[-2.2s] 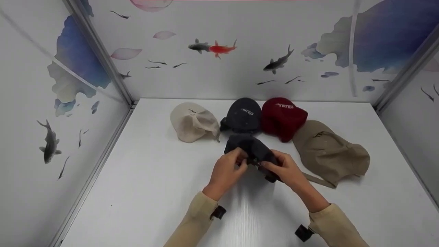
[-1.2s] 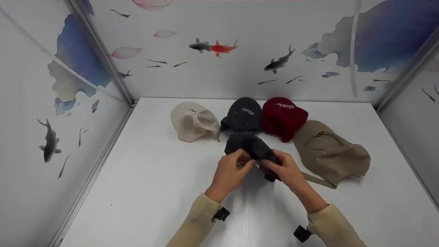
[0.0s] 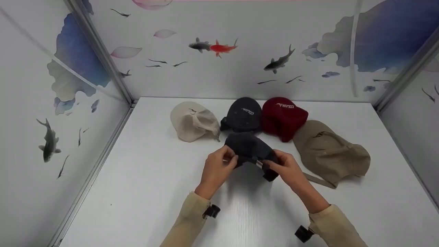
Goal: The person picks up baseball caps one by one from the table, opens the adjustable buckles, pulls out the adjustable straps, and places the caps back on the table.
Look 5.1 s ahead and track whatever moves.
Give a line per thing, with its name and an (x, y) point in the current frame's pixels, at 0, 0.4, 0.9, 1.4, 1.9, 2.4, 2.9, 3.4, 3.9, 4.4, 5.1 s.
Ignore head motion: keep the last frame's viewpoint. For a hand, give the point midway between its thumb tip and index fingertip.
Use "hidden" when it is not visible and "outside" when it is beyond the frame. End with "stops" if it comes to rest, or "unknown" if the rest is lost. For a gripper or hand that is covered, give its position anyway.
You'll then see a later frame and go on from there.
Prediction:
black baseball cap: (250, 151) (249, 151) (248, 153) (248, 157) (247, 162) (244, 169) (239, 168) (226, 167) (216, 159) (210, 152) (209, 151)
left hand: (239, 158) (233, 156) (227, 151) (241, 137) (243, 147) (243, 160) (234, 155) (224, 149) (217, 149) (214, 143) (211, 143)
right hand: (266, 162) (266, 162) (265, 162) (265, 165) (266, 165) (263, 164) (264, 156) (266, 156) (267, 157) (267, 157) (260, 145)

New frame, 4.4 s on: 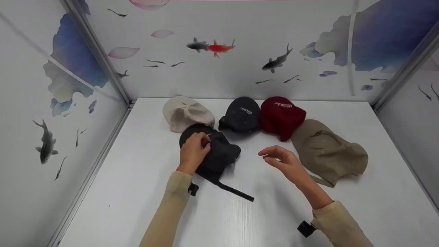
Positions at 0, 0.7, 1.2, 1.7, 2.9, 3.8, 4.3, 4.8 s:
left hand: (212, 143) (209, 143) (212, 145) (216, 143) (217, 146) (222, 149) (226, 146) (241, 147)
right hand: (265, 156) (258, 144) (250, 133) (245, 126) (241, 126) (245, 109) (252, 103) (262, 105)

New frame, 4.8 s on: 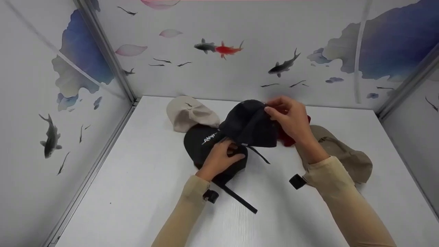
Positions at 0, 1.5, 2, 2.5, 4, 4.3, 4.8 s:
dark blue-gray baseball cap: (250, 124) (263, 146) (262, 144) (263, 142) (261, 144) stops
left hand: (245, 150) (260, 162) (264, 160) (264, 160) (261, 166) stops
right hand: (268, 109) (283, 128) (282, 145) (271, 165) (271, 170) stops

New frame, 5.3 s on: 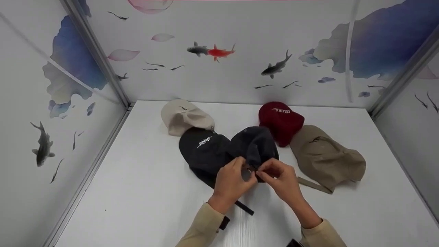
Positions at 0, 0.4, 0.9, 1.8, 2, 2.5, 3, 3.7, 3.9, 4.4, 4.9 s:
left hand: (253, 170) (250, 169) (256, 167) (259, 164) (259, 165) (253, 164) (249, 162) (252, 163) stops

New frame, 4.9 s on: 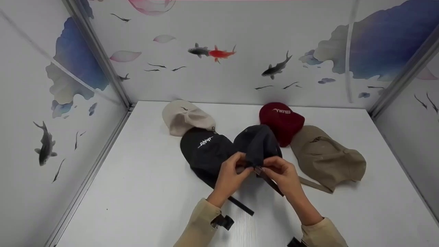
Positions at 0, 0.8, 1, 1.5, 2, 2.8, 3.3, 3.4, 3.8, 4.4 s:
dark blue-gray baseball cap: (258, 147) (257, 146) (257, 146) (256, 147) (257, 148) (258, 149) (262, 156) (262, 156) (260, 156) (259, 155)
left hand: (256, 163) (252, 161) (251, 161) (246, 160) (240, 159) (240, 159) (247, 162) (248, 162) (249, 165) (248, 166)
right hand: (265, 167) (265, 168) (266, 168) (268, 169) (275, 168) (281, 165) (277, 147) (275, 144) (268, 142) (268, 140)

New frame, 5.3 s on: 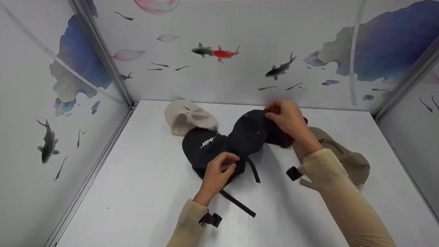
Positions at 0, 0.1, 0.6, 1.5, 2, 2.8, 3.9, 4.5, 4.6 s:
dark blue-gray baseball cap: (252, 132) (250, 130) (247, 146) (240, 146) (241, 139) stops
dark red baseball cap: (287, 130) (287, 130) (287, 130) (287, 130) (287, 130) (283, 122) stops
right hand: (269, 114) (267, 112) (258, 126) (260, 140) (267, 131) (294, 127) (297, 108) stops

